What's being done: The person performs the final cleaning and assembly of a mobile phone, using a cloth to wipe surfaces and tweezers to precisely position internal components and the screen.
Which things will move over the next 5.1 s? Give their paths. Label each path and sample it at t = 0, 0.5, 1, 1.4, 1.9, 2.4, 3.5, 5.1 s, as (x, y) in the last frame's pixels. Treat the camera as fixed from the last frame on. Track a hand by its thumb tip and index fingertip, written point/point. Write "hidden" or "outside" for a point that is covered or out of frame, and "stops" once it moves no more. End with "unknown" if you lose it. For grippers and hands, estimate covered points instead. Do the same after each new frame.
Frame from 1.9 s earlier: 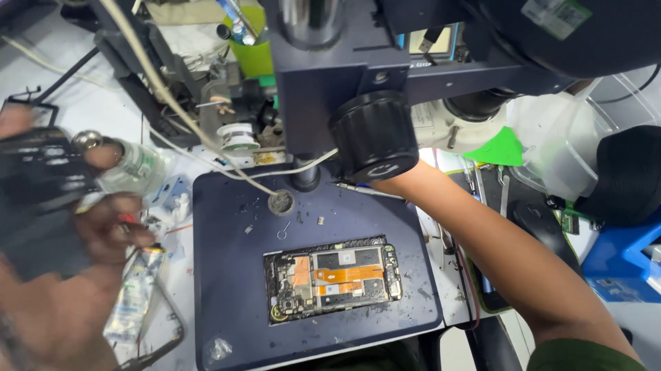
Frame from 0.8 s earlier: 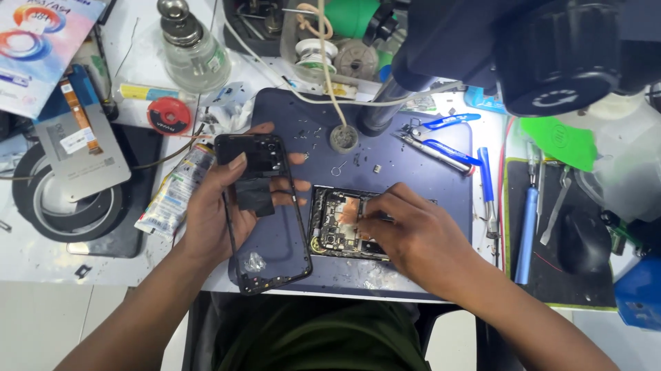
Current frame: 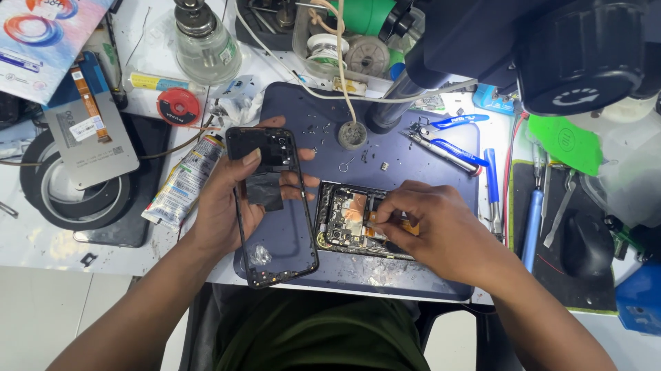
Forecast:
green plastic sheet marked 11D: (566, 142) (566, 142) (566, 142) (566, 142) (566, 142) (566, 142) (566, 142) (595, 179)
left hand: (259, 154)/(281, 124) (260, 154)/(281, 124) (260, 154)/(281, 123) (261, 153)/(282, 122) (261, 155)/(286, 123) (261, 152)/(288, 121) (307, 180)/(292, 139) (389, 254)/(393, 211)
right hand: (379, 225)/(378, 227) (373, 232)/(374, 232) (368, 237)/(370, 235) (371, 256)/(379, 236) (380, 254)/(385, 235) (394, 246)/(384, 236) (593, 177)/(594, 179) outside

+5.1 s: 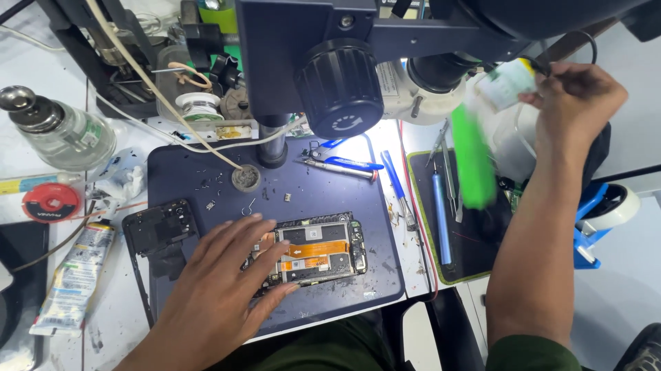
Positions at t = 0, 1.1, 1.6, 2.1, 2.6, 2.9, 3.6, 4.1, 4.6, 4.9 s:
white phone battery with yellow edges: (506, 85) (346, 208) (321, 249) (314, 249) (314, 248) (311, 247) (307, 244) (316, 233) (312, 249) (312, 249)
green plastic sheet marked 11D: (472, 157) (461, 198) stops
left hand: (294, 289)/(286, 247) (321, 197)/(313, 206) (271, 295)/(253, 249) (266, 288)/(257, 257) (248, 290)/(272, 268) (250, 291)/(272, 268) (250, 294)/(270, 268) (255, 293)/(275, 270) (151, 251)/(134, 243) (141, 250)/(129, 241)
right hand: (541, 74)/(548, 73) (422, 226)/(445, 190) (318, 286)/(300, 242) (311, 286)/(294, 245) (312, 269)/(295, 243) (309, 267)/(304, 225) (288, 279)/(266, 243) (279, 312)/(267, 248) (355, 223)/(352, 221) (440, 191)/(435, 185)

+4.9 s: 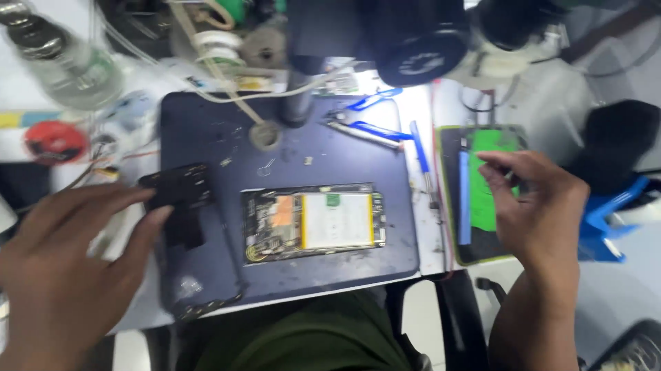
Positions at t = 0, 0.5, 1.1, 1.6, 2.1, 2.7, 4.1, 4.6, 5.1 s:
small thin orange flex cable: hidden hidden (431, 191) (318, 249) (315, 240) stops
left hand: (158, 203)/(145, 192) (204, 219)/(193, 206) (237, 241)/(227, 227) (295, 279)/(285, 244) (294, 269)/(285, 240) (296, 269)/(290, 237) (316, 263)/(293, 201) (314, 248)/(287, 188) (311, 256)/(282, 189)
right hand: (479, 166)/(475, 159) (405, 201)/(416, 195) (428, 188)/(430, 200) (333, 245)/(334, 253) (324, 238)/(321, 250) (324, 235)/(320, 248) (341, 259)/(343, 222) (339, 252)/(346, 188) (334, 250)/(326, 185)

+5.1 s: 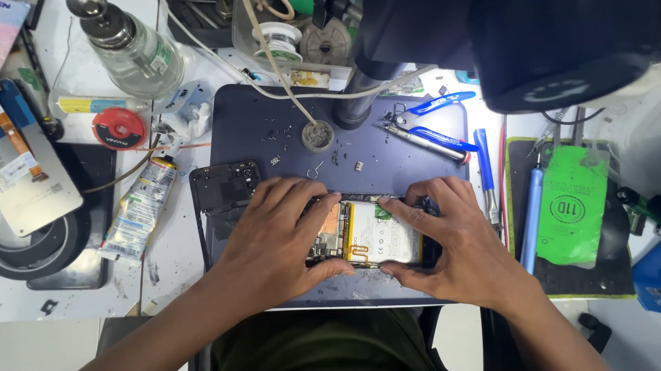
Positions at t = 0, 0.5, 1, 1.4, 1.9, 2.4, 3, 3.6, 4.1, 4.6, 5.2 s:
opened phone with exposed circuit board: (359, 231) (357, 227) (353, 227) (354, 229) (350, 230) stops
left hand: (355, 273)/(332, 198) (354, 270)/(331, 195) (351, 270)/(331, 196) (351, 271)/(331, 195) (351, 272)/(326, 195) (349, 272)/(326, 200) (346, 272)/(319, 198) (332, 274)/(311, 196) (334, 275)/(311, 201) stops
right hand: (381, 270)/(380, 200) (380, 267)/(365, 198) (370, 259)/(358, 195) (371, 264)/(350, 197) (364, 262)/(340, 199) (361, 261)/(342, 200) (354, 262)/(338, 201) (354, 264)/(329, 203) (353, 265)/(324, 201) (353, 269)/(321, 207) (353, 271)/(321, 206)

